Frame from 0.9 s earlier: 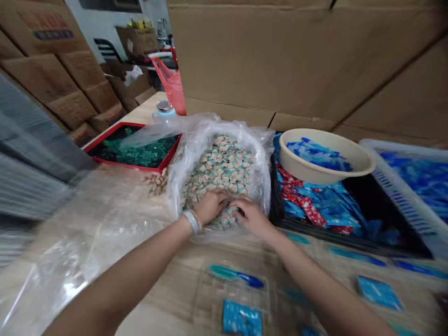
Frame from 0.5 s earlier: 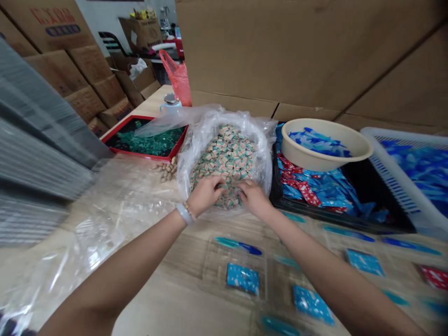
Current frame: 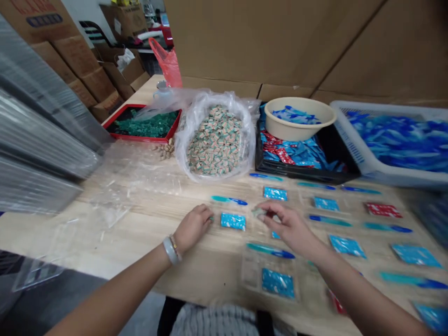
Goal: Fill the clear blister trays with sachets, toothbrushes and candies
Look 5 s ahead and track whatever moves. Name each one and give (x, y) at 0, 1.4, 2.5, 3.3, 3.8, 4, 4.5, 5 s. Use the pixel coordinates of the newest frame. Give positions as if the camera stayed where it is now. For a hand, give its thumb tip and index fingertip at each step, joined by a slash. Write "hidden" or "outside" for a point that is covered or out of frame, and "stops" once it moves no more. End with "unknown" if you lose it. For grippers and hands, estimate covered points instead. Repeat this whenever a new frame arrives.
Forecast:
small stack of beige-green sachets: (260, 214) (248, 280) (247, 276) (248, 277) (248, 277) (248, 277) hidden hidden
left hand: (212, 221)/(216, 221) (217, 234)/(221, 222) (248, 279)/(247, 282) (208, 218)/(212, 220) (207, 218)/(210, 221) (210, 218)/(214, 223) (202, 180)/(205, 177) (203, 161)/(201, 159)
right hand: (260, 218)/(256, 213) (258, 288)/(250, 279) (256, 282)/(254, 281) (230, 236)/(225, 231) (218, 221)/(218, 224) (218, 221)/(218, 223) (228, 184)/(232, 192) (215, 156)/(211, 155)

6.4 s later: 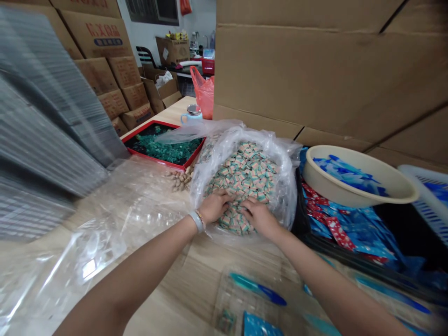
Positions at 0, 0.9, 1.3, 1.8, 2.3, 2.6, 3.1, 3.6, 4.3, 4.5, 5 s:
left hand: (228, 205)/(235, 203) (228, 202)/(235, 198) (229, 203)/(234, 200) (229, 205)/(238, 196) (231, 202)/(238, 195) (226, 203)/(231, 205) (223, 199)/(228, 199) (221, 197)/(226, 197) (225, 203)/(230, 205) (226, 203)/(231, 204) (228, 199)/(231, 199)
right hand: (243, 210)/(238, 209) (242, 207)/(239, 203) (240, 208)/(237, 206) (239, 206)/(234, 204) (238, 204)/(233, 203) (243, 207)/(238, 206) (238, 202)/(231, 202) (245, 196)/(240, 197) (242, 207)/(236, 204) (243, 208)/(236, 202) (235, 209)/(231, 206)

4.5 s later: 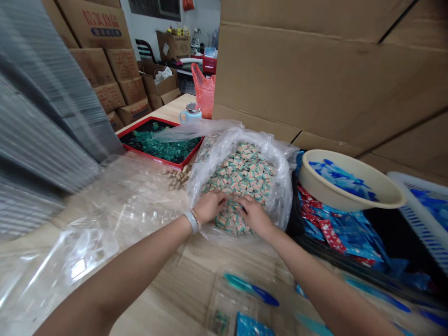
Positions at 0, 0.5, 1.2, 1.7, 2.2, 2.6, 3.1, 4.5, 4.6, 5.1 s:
small stack of beige-green sachets: hidden hidden hidden hidden hidden hidden (224, 197) (227, 203) (231, 206) (286, 260)
small stack of beige-green sachets: hidden hidden hidden hidden hidden hidden (238, 205) (240, 207) (239, 208) (323, 255)
left hand: (223, 204)/(227, 205) (225, 200)/(227, 199) (231, 207)/(235, 207) (222, 197)/(231, 192) (223, 205)/(227, 201) (224, 204)/(226, 202) (222, 202)/(226, 199) (228, 211)/(230, 212) (229, 212)/(231, 212) (287, 267)/(292, 263)
right hand: (239, 208)/(232, 203) (231, 210)/(228, 207) (237, 215)/(233, 216) (240, 207)/(236, 205) (238, 211)/(233, 210) (232, 213)/(227, 212) (238, 208)/(232, 204) (243, 213)/(239, 214) (242, 214)/(240, 215) (338, 272)/(327, 264)

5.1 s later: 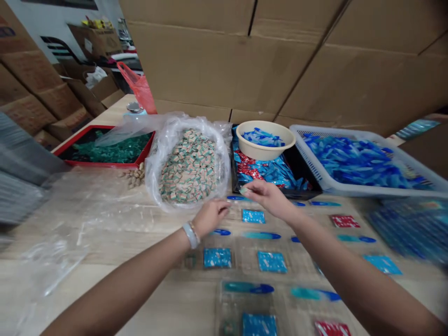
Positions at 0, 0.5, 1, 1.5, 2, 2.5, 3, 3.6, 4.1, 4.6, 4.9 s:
small stack of beige-green sachets: (229, 204) (236, 211) (235, 212) (233, 214) stops
small stack of beige-green sachets: (245, 190) (259, 254) (248, 258) stops
small bunch of beige-green sachets: hidden hidden hidden hidden hidden hidden hidden (193, 183) (189, 181) (182, 180) (179, 178)
small bunch of beige-green sachets: hidden hidden hidden hidden hidden hidden hidden (203, 183) (196, 177) (198, 178) (201, 172)
left hand: (225, 207)/(230, 204) (237, 218)/(240, 217) (240, 229)/(241, 218) (240, 237)/(241, 220) (190, 195)/(193, 190) (194, 192)/(195, 181) (194, 184)/(194, 182) (194, 187)/(196, 185) (192, 180)/(191, 179) (187, 177)/(187, 178) (184, 176)/(185, 176)
right hand: (245, 193)/(242, 193) (264, 261)/(257, 257) (254, 266)/(252, 268) (252, 265)/(251, 268) (238, 227)/(239, 234) (202, 191)/(200, 182) (204, 180)/(202, 180) (202, 186)/(203, 186) (197, 178)/(199, 178) (195, 177)/(202, 179) (200, 174)/(206, 174)

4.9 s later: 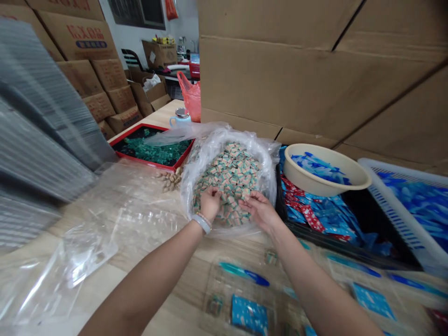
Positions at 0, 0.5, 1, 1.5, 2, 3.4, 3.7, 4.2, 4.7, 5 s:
small bunch of beige-green sachets: (216, 193) (231, 195) (229, 195) (222, 193) (227, 201) hidden hidden (231, 207) (229, 207) (228, 206)
small bunch of beige-green sachets: (246, 194) (237, 198) (235, 199) (234, 198) (233, 201) hidden hidden (241, 213) (239, 214) (234, 211)
left hand: (222, 192)/(223, 193) (235, 195)/(234, 199) (233, 196)/(233, 199) (223, 192)/(225, 192) (231, 198)/(231, 199) (236, 206)/(242, 195) (242, 196)/(246, 193) (233, 211)/(234, 210) (229, 210)/(232, 211) (228, 210)/(231, 210)
right hand: (245, 197)/(250, 197) (234, 199)/(239, 197) (233, 201)/(232, 196) (235, 200)/(233, 201) (233, 203)/(233, 200) (239, 210)/(231, 203) (242, 199)/(234, 193) (241, 217)/(235, 215) stops

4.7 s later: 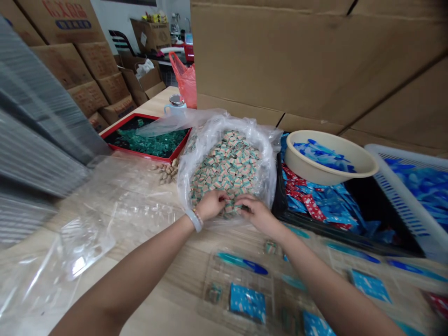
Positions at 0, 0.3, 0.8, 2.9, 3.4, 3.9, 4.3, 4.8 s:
right hand: (239, 210)/(233, 207) (236, 209)/(231, 208) (234, 208)/(228, 206) (235, 202)/(230, 200) (235, 199)/(230, 197) (232, 214)/(222, 213) (235, 204)/(234, 201) (235, 204)/(235, 201)

